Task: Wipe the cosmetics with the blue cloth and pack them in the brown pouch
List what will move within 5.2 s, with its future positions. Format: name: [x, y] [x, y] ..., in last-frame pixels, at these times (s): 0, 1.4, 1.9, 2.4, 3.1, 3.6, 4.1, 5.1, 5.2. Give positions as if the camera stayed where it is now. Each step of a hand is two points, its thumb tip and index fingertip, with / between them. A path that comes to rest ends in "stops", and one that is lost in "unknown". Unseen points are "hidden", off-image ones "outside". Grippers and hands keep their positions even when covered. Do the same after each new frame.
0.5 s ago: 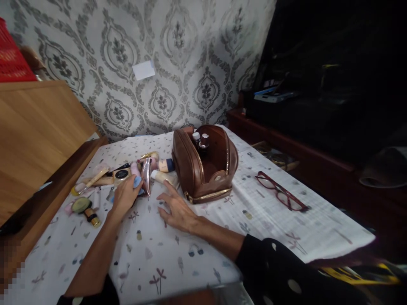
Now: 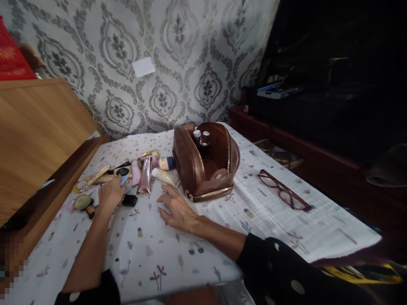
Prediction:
blue cloth: [123, 180] [122, 184] [121, 184] [118, 187] [154, 197] [154, 192] [160, 188] [118, 177] [115, 176]
square gold compact with black center: [123, 171] [123, 171] [123, 171] [125, 173] [158, 190] [159, 197] [159, 200] [150, 187] [151, 185]
left hand: [125, 181]/[122, 182] [119, 177]/[117, 173] [120, 184]/[120, 178] [129, 179]/[127, 167] [161, 198]/[160, 180] [157, 177]/[159, 174] [162, 180]/[163, 184] unknown
right hand: [159, 210]/[156, 203] [161, 209]/[157, 203] [161, 209]/[157, 205] [161, 209]/[157, 205] [165, 183]/[157, 188] [161, 189]/[160, 191] [161, 192]/[161, 193] [158, 212]/[151, 206] [156, 216]/[150, 211]

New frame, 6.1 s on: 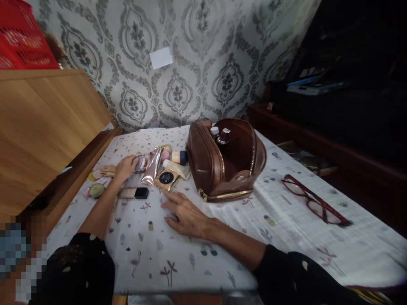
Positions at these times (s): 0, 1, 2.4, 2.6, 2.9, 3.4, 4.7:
blue cloth: [135, 162] [148, 190] [136, 198] [160, 189] [154, 184] [148, 177] [137, 182]
round pink powder jar: [140, 164] [158, 197] [167, 194] [168, 195] stops
shiny rose-gold tube: [152, 167] [152, 167] [152, 167] [152, 167] [152, 167] [153, 154] [112, 165]
pale pink tube: [148, 165] [148, 165] [148, 165] [148, 165] [148, 165] [139, 162] [136, 159]
left hand: [136, 159]/[137, 160] [155, 189]/[155, 187] [165, 186]/[165, 182] [165, 185]/[166, 187] [166, 178]/[169, 184] [146, 168]/[149, 168] [147, 166]/[142, 155]
right hand: [165, 220]/[160, 209] [170, 206]/[166, 202] [168, 205]/[168, 190] [165, 207]/[165, 186] [166, 209]/[167, 185] stops

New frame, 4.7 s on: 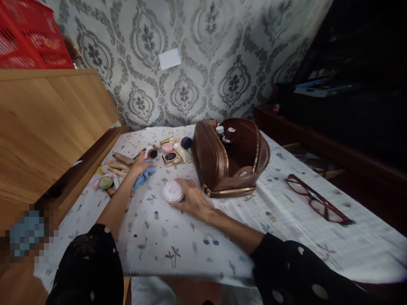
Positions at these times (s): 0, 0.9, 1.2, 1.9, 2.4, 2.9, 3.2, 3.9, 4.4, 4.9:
blue cloth: [143, 177] [140, 174] [139, 173] [164, 159] [185, 191] [176, 181] [172, 180] [182, 192] [171, 181] [176, 185]
round pink powder jar: [173, 191] [173, 191] [174, 192] [174, 190] [176, 190] [178, 191] [176, 190] [177, 189] [178, 189] [183, 186]
left hand: [153, 162]/[148, 152] [147, 160]/[150, 159] [142, 160]/[143, 156] [163, 159]/[169, 152] [188, 189]/[195, 181] [173, 177]/[175, 169] [169, 176]/[173, 177] [182, 185]/[185, 180] [172, 176]/[173, 171] [185, 193]/[182, 172]
right hand: [171, 204]/[172, 180] [172, 204]/[172, 181] [172, 205]/[173, 181] [174, 202]/[174, 179] [179, 195]/[176, 183] [175, 200]/[179, 171] [175, 201]/[175, 175] [180, 193]/[176, 179] [175, 200]/[175, 177] [178, 198]/[177, 177]

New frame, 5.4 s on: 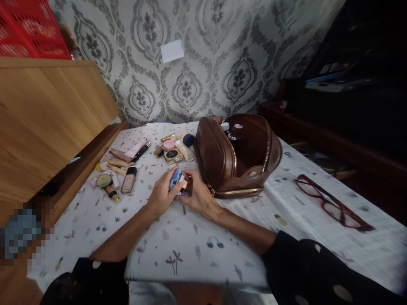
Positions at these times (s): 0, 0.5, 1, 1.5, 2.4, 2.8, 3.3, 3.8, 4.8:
blue cloth: [175, 179] [174, 179] [180, 186] [172, 181] [171, 186] [175, 179] [174, 180] [173, 179] [179, 183]
round pink powder jar: [184, 183] [183, 187] [186, 186] [179, 185] [181, 183] [184, 187] [184, 187] [182, 187] [186, 192]
left hand: [181, 181]/[179, 167] [178, 179]/[180, 168] [180, 185]/[188, 173] [175, 173]/[181, 167] [177, 179]/[182, 171] [178, 180]/[183, 168] [179, 179]/[181, 169] [177, 178]/[179, 168] [181, 185]/[188, 173]
right hand: [177, 195]/[181, 172] [176, 197]/[176, 171] [176, 195]/[180, 177] [176, 197]/[179, 174] [180, 187]/[180, 173] [179, 190]/[181, 186] [178, 189]/[183, 190] [179, 191]/[182, 190] [182, 193]/[183, 193]

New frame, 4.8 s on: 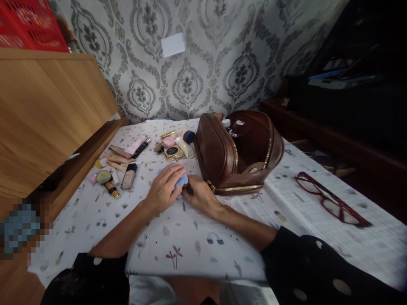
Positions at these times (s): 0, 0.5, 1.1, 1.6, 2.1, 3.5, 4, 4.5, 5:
blue cloth: [180, 180] [178, 177] [175, 177] [172, 174] [181, 178] [183, 177] [174, 168] [174, 160] [193, 141]
round pink powder jar: [186, 188] [183, 186] [182, 184] [182, 182] [182, 185] [188, 182] [184, 176] [184, 179] [214, 165]
left hand: [181, 182]/[189, 169] [177, 179]/[185, 166] [177, 179]/[181, 164] [178, 172]/[179, 165] [178, 176]/[186, 170] [179, 177]/[186, 172] [175, 167]/[177, 161] [178, 161]/[176, 165] [197, 140]/[197, 138]
right hand: [182, 189]/[184, 189] [180, 192]/[181, 188] [181, 192]/[177, 178] [178, 191]/[175, 174] [176, 192]/[178, 184] [172, 197]/[181, 177] [174, 193]/[187, 169] [180, 193]/[180, 161] [207, 184]/[205, 146]

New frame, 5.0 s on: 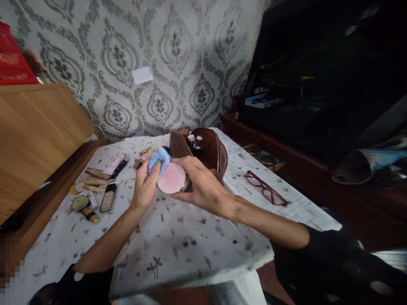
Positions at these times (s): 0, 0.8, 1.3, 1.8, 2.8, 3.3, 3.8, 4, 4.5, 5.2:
blue cloth: [159, 159] [162, 184] [165, 187] [167, 187] [165, 187] [165, 187] [119, 183] [119, 181] [128, 184] [145, 181]
round pink powder jar: [172, 178] [197, 144] hidden hidden hidden hidden [201, 169] stops
foundation bottle with black cap: [108, 198] [108, 198] [108, 198] [108, 198] [108, 198] [108, 198] [113, 200] [114, 200] [119, 202] [148, 203]
left hand: [160, 159]/[163, 157] [164, 177]/[164, 178] [168, 182]/[166, 187] [169, 184]/[166, 188] [168, 183]/[166, 185] [167, 182]/[166, 185] [119, 180]/[113, 179] [117, 184]/[111, 179] [127, 185]/[126, 182] [145, 180]/[145, 174]
right hand: [171, 194]/[165, 163] [201, 155]/[195, 139] unknown

